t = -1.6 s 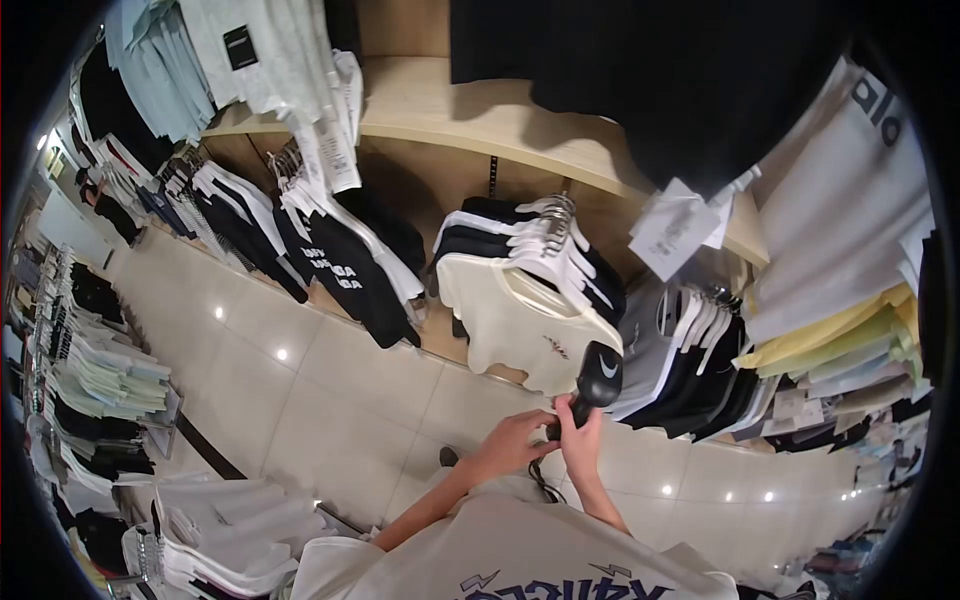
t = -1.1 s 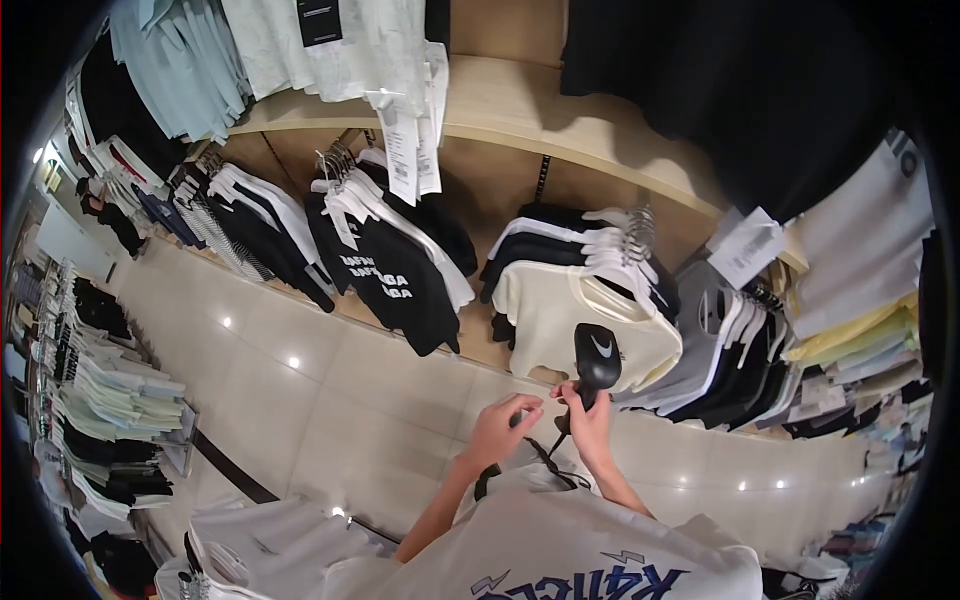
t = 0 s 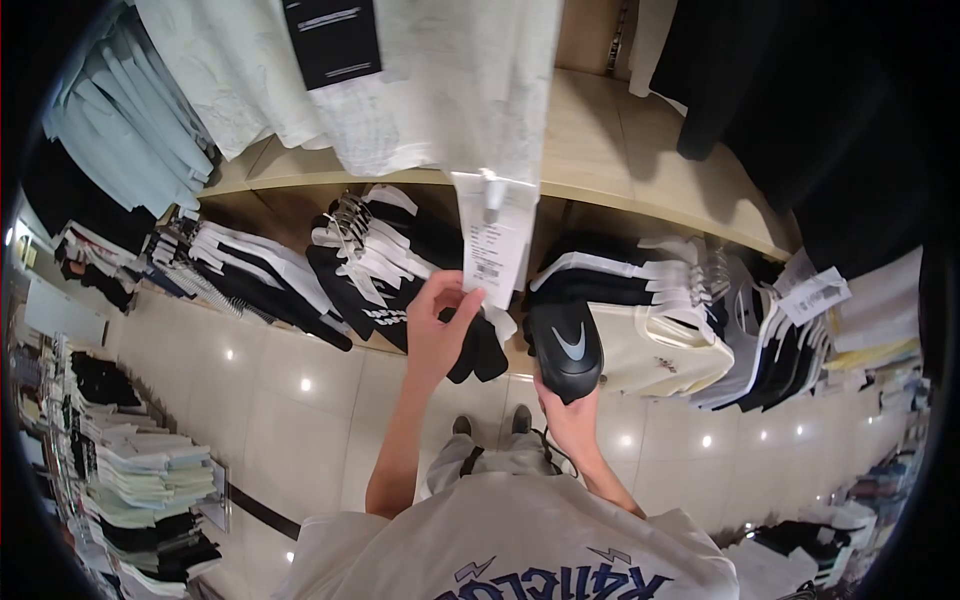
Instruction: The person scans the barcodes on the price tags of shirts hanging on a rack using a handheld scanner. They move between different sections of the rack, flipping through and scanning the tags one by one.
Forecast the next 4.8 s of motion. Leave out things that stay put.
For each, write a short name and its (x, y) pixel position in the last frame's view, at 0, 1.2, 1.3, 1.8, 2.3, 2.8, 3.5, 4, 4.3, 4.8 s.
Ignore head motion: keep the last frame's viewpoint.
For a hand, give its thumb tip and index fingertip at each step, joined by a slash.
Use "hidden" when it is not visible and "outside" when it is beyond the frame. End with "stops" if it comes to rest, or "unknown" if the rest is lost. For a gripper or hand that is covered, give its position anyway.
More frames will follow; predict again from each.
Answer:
black handheld barcode scanner: (566, 349) (502, 358) (502, 361) (500, 363) (541, 366) (579, 377) (551, 348) (525, 342) stops
white price tag: (494, 240) (507, 244) (506, 245) (519, 248) (525, 236) (487, 229) (444, 210) (457, 218) (455, 217) (440, 214)
left hand: (480, 293)/(469, 280) (466, 311)/(462, 303) (467, 313)/(462, 304) (475, 325)/(471, 310) (472, 316)/(487, 301) (533, 309)/(508, 236) (477, 258)/(471, 250) (479, 277)/(484, 266) (476, 282)/(482, 273) (472, 280)/(464, 239)
right hand: (534, 382)/(539, 364) (466, 381)/(469, 379) (464, 383)/(469, 378) (462, 382)/(467, 376) (502, 378)/(505, 376) (535, 387)/(537, 385) (516, 367)/(516, 370) (491, 364)/(499, 361) (488, 364)/(494, 359) (485, 360)/(490, 361)

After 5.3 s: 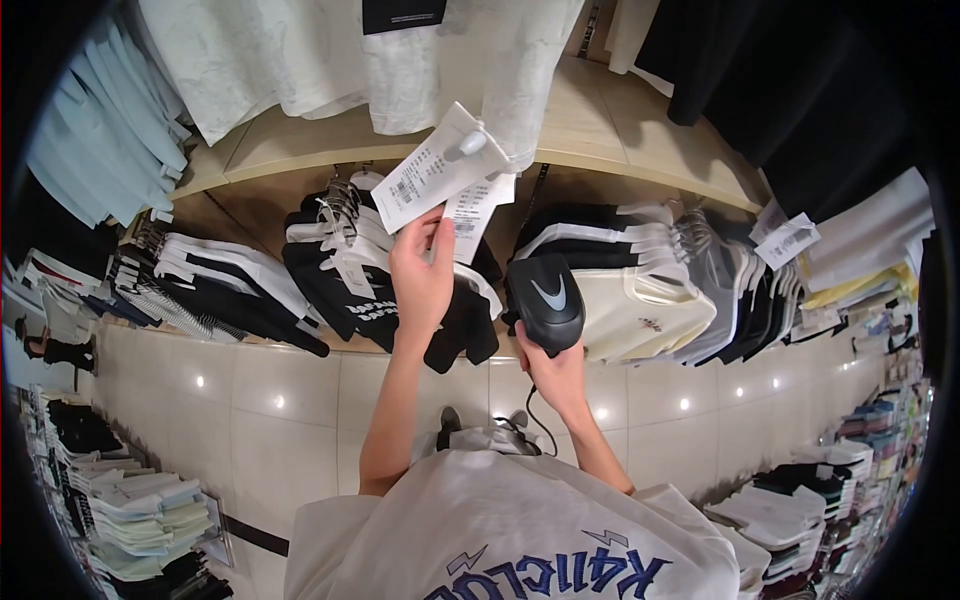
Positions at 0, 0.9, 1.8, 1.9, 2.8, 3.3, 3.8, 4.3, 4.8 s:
black handheld barcode scanner: (546, 301) (588, 288) (595, 245) (591, 244) (590, 269) (580, 302) (489, 305) (472, 257) (458, 248)
white price tag: (437, 169) (529, 205) stops
white price tag: hidden hidden hidden hidden (476, 160) (477, 151) (439, 165) (439, 197) (444, 190)
left hand: (449, 224)/(445, 211) (494, 204)/(494, 191) (532, 242)/(519, 214) (529, 243)/(514, 216) (509, 240)/(511, 225) (476, 175)/(477, 169) (423, 190)/(424, 187) (422, 224)/(416, 226) (417, 234)/(413, 233)
right hand: (517, 329)/(519, 332) (560, 310)/(563, 317) (586, 281)/(588, 267) (582, 281)/(585, 268) (561, 301)/(562, 298) (549, 325)/(552, 332) (463, 338)/(472, 333) (436, 284)/(442, 282) (424, 274)/(427, 275)

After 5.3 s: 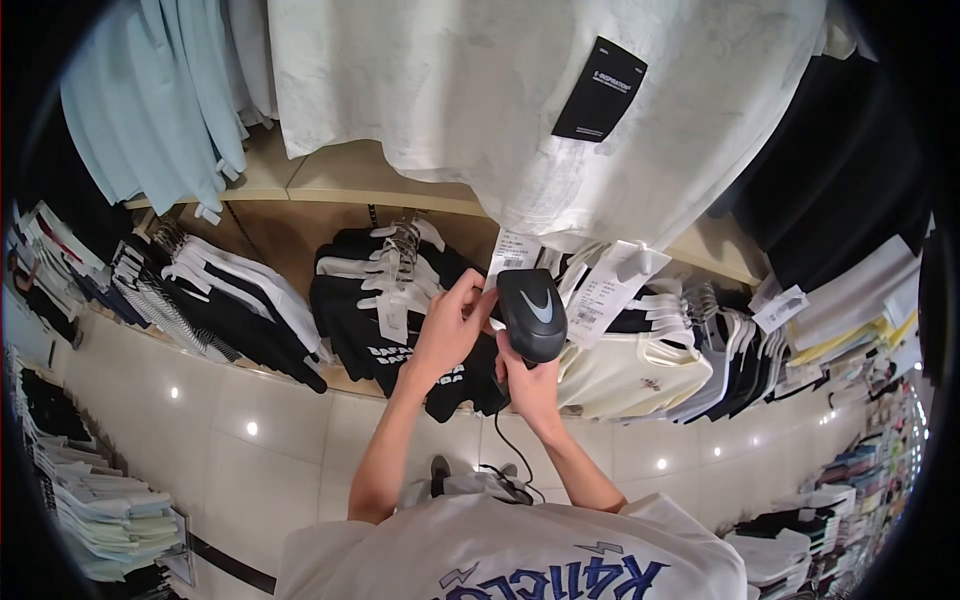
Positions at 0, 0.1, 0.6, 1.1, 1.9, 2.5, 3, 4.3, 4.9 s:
black handheld barcode scanner: (531, 313) (528, 319) (509, 405) (524, 489) (421, 423) (417, 399) (410, 401) (411, 400) (540, 423)
white price tag: (514, 253) (514, 255) (545, 218) (545, 218) (545, 218) (545, 218) (545, 218) (545, 218) hidden
white price tag: (393, 316) (393, 316) (393, 316) (393, 316) (393, 316) (403, 325) (394, 340) (396, 335) (409, 317)
left hand: (490, 295)/(484, 300) (486, 303)/(480, 310) (490, 470)/(486, 446) (503, 547)/(500, 525) (365, 370)/(364, 354) (391, 345)/(386, 334) (390, 371)/(396, 361) (388, 385)/(400, 371) (506, 413)/(516, 410)
right hand: (498, 336)/(500, 338) (495, 342)/(498, 344) (480, 427)/(489, 415) (498, 512)/(506, 501) (408, 450)/(416, 441) (401, 423)/(407, 415) (396, 413)/(401, 417) (398, 421)/(407, 414) (528, 440)/(535, 427)

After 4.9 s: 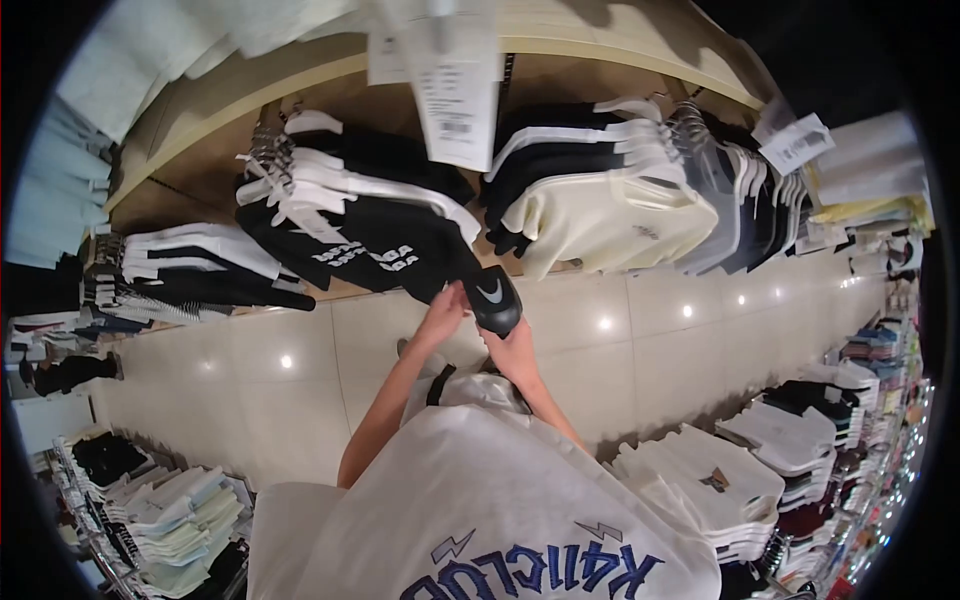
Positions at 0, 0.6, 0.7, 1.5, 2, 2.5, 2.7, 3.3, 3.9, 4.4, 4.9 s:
black handheld barcode scanner: (494, 301) (631, 272) (651, 265) (780, 225) (785, 227) (788, 226) (792, 225) (785, 208) (785, 209) (784, 207) (793, 205)
white price tag: (797, 142) (797, 142) (797, 142) (797, 142) (794, 146) (796, 153) (794, 151) (787, 149) (781, 137) (771, 136) (790, 144)
left hand: (463, 292)/(475, 286) (586, 306)/(588, 316) (603, 296)/(603, 310) (744, 179)/(744, 174) (772, 176)/(766, 162) (776, 181)/(769, 181) (775, 184)/(769, 183) (767, 184)/(762, 180) (759, 156)/(751, 152) (749, 146)/(740, 138) (777, 154)/(759, 136)
right hand: (481, 326)/(490, 307) (614, 287)/(614, 285) (630, 279)/(628, 276) (759, 218)/(759, 215) (773, 231)/(771, 231) (783, 248)/(787, 231) (784, 242)/(789, 224) (782, 229)/(782, 227) (779, 230)/(779, 222) (779, 229)/(779, 224) (788, 220)/(786, 215)

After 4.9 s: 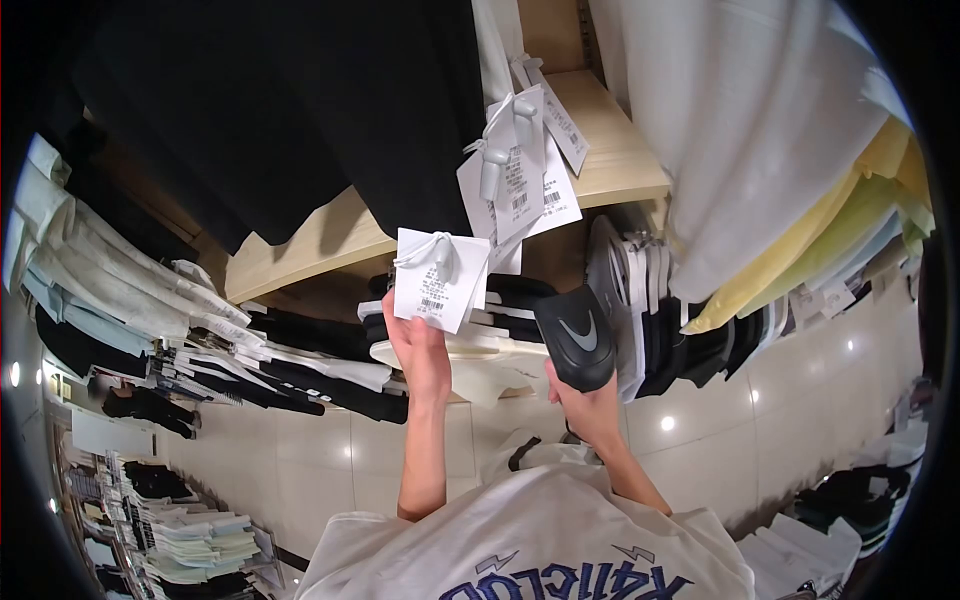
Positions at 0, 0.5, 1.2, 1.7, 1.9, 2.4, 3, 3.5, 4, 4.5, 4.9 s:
black handheld barcode scanner: (576, 337) (580, 328) (598, 329) (582, 332) (578, 332) (563, 334) (535, 333) (542, 332) (549, 333) (547, 331) (548, 319)
white price tag: (438, 277) (450, 269) (409, 240) stops
white price tag: (490, 199) (490, 199) (490, 199) (490, 199) (494, 203) (446, 225) (469, 230) (458, 220) (476, 211) (485, 224) (492, 234)
white price tag: hidden hidden hidden (507, 257) (507, 257) (507, 257) (507, 257) (507, 257) (507, 257) (529, 261) (529, 263)
left hand: (412, 308)/(404, 289) (430, 309)/(411, 300) (547, 315)/(534, 260) (498, 288)/(476, 256) (492, 274)/(475, 252) (432, 291)/(428, 282) (470, 297)/(467, 288) (451, 280)/(456, 268) (478, 274)/(448, 244) (499, 289)/(486, 261) (501, 298)/(498, 281)
right hand: (546, 369)/(550, 361) (550, 357)/(553, 353) (569, 354)/(572, 351) (552, 360)/(557, 358) (549, 361)/(553, 358) (537, 363)/(540, 360) (508, 369)/(511, 359) (514, 364)/(518, 357) (520, 365)/(524, 358) (521, 363)/(526, 360) (529, 354)/(533, 346)

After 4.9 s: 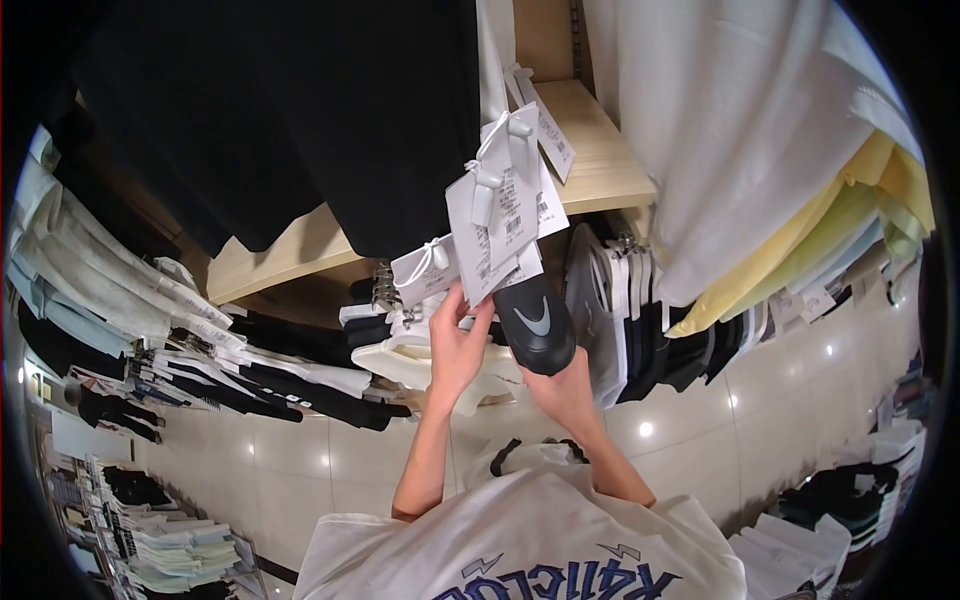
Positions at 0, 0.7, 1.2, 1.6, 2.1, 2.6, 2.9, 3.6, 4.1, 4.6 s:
black handheld barcode scanner: (535, 322) (539, 323) (580, 310) (579, 302) (563, 276) (551, 284) (580, 295) (630, 327) (612, 331) (611, 331)
white price tag: (485, 237) (451, 204) stops
white price tag: (511, 180) (511, 180) (509, 164) (529, 155) (515, 173) (505, 179) (495, 174) (495, 174) (509, 180) (508, 177)
left hand: (489, 301)/(487, 285) (453, 308)/(454, 297) (498, 265)/(475, 218) (504, 233)/(493, 210) (491, 243)/(479, 234) (479, 253)/(468, 239) (473, 270)/(450, 253) (551, 235)/(553, 221) (531, 243)/(528, 235) (512, 229)/(542, 233)
right hand: (517, 357)/(521, 349) (521, 351)/(527, 354) (551, 341)/(553, 338) (547, 331)/(548, 331) (527, 309)/(530, 301) (520, 315)/(525, 317) (548, 327)/(553, 327) (600, 351)/(606, 341) (580, 357)/(584, 356) (580, 357)/(584, 351)

